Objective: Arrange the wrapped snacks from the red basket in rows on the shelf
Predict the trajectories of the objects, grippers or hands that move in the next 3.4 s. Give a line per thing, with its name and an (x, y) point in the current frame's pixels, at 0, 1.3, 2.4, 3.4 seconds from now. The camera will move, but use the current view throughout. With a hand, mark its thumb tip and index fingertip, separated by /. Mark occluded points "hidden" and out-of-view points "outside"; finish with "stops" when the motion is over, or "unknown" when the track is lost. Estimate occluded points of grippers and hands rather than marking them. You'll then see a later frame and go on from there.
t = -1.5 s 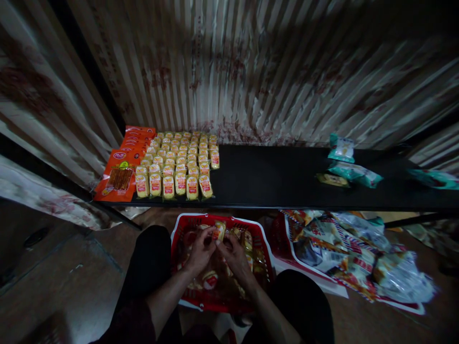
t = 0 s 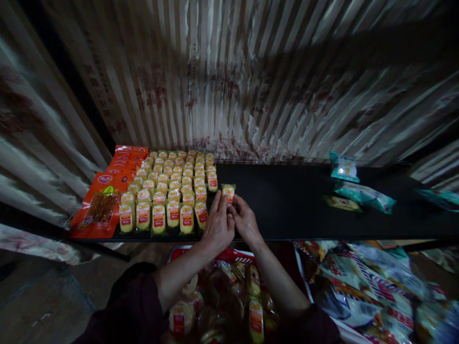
yellow wrapped cake with red label: (228, 195) (213, 188) stops
left hand: (233, 219)/(232, 196) (226, 204)/(221, 189) (224, 236)/(223, 217) (217, 226)/(212, 206)
right hand: (228, 205)/(227, 195) (221, 198)/(221, 184) (219, 225)/(214, 212) (213, 220)/(210, 206)

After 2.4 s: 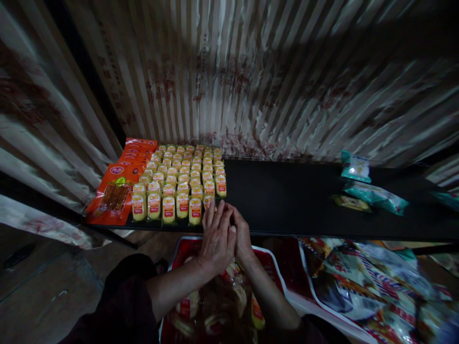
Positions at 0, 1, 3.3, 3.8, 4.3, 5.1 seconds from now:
yellow wrapped cake with red label: hidden hidden hidden hidden (242, 295) (238, 257)
left hand: (233, 228)/(232, 210) (226, 218)/(222, 199) (235, 270)/(233, 262) (236, 268)/(232, 262) unknown

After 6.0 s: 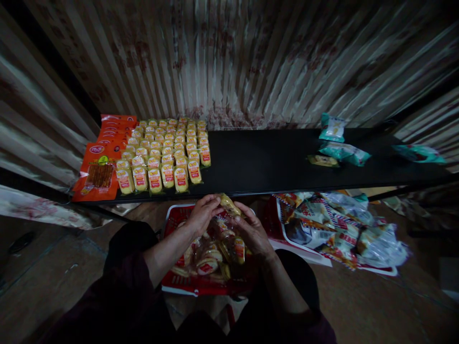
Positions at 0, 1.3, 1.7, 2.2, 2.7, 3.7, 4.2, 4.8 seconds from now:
yellow wrapped cake with red label: (229, 205) (226, 208) (227, 201) (227, 191) (223, 173) (207, 160) stops
left hand: (221, 198)/(219, 199) (221, 201)/(222, 194) (224, 197)/(221, 194) (224, 197)/(222, 186) (219, 182)/(218, 172) (220, 176)/(214, 162) stops
right hand: (236, 217)/(234, 204) (230, 217)/(232, 207) (229, 213)/(231, 206) (229, 204)/(230, 197) (224, 184)/(227, 178) (214, 169)/(214, 168) (214, 170)/(214, 164) (214, 170)/(214, 162)

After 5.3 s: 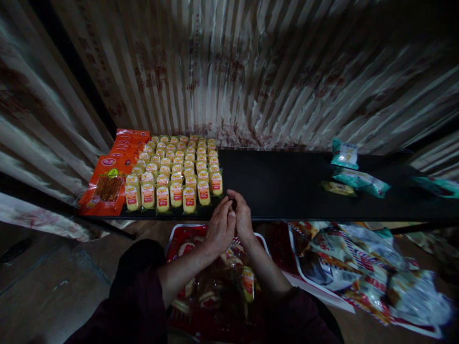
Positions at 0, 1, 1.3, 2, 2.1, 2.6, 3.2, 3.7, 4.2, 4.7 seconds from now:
yellow wrapped cake with red label: hidden hidden hidden (226, 255) (226, 257) (230, 254) (230, 249) (231, 255) (244, 243) (246, 239)
left hand: (231, 212)/(234, 201) (229, 277)/(229, 277) (224, 274)/(227, 274) (225, 247)/(226, 237) (223, 245)/(224, 240) (220, 243)/(223, 243) (217, 240)/(221, 240) (227, 246)/(226, 247) (238, 249)/(230, 245) (245, 252)/(234, 247)
right hand: (230, 204)/(227, 192) (237, 272)/(232, 268) (228, 277)/(223, 264) (233, 254)/(229, 239) (230, 257)/(226, 241) (231, 257)/(223, 246) (236, 256)/(232, 239) (239, 259)/(236, 236) (250, 249)/(248, 238) (253, 249)/(251, 241)

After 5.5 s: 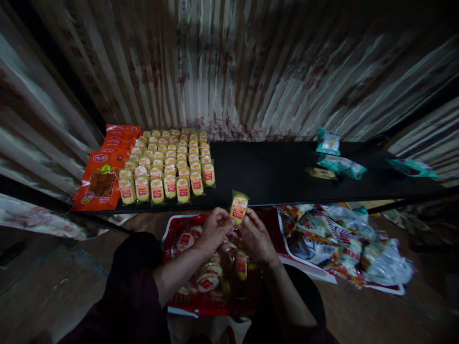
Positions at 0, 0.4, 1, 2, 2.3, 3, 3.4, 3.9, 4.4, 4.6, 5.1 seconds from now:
yellow wrapped cake with red label: (238, 207) (233, 203) (228, 193) (217, 181) (215, 179) (214, 178) (213, 178) stops
left hand: (234, 221)/(229, 221) (228, 217)/(224, 216) (224, 208)/(223, 206) (213, 201)/(213, 185) (213, 200)/(213, 185) (212, 201)/(214, 185) stops
right hand: (244, 218)/(239, 211) (235, 213)/(232, 205) (231, 202)/(230, 195) (219, 187)/(220, 183) (218, 186)/(218, 182) (217, 185)/(217, 182) (216, 184)/(217, 181) stops

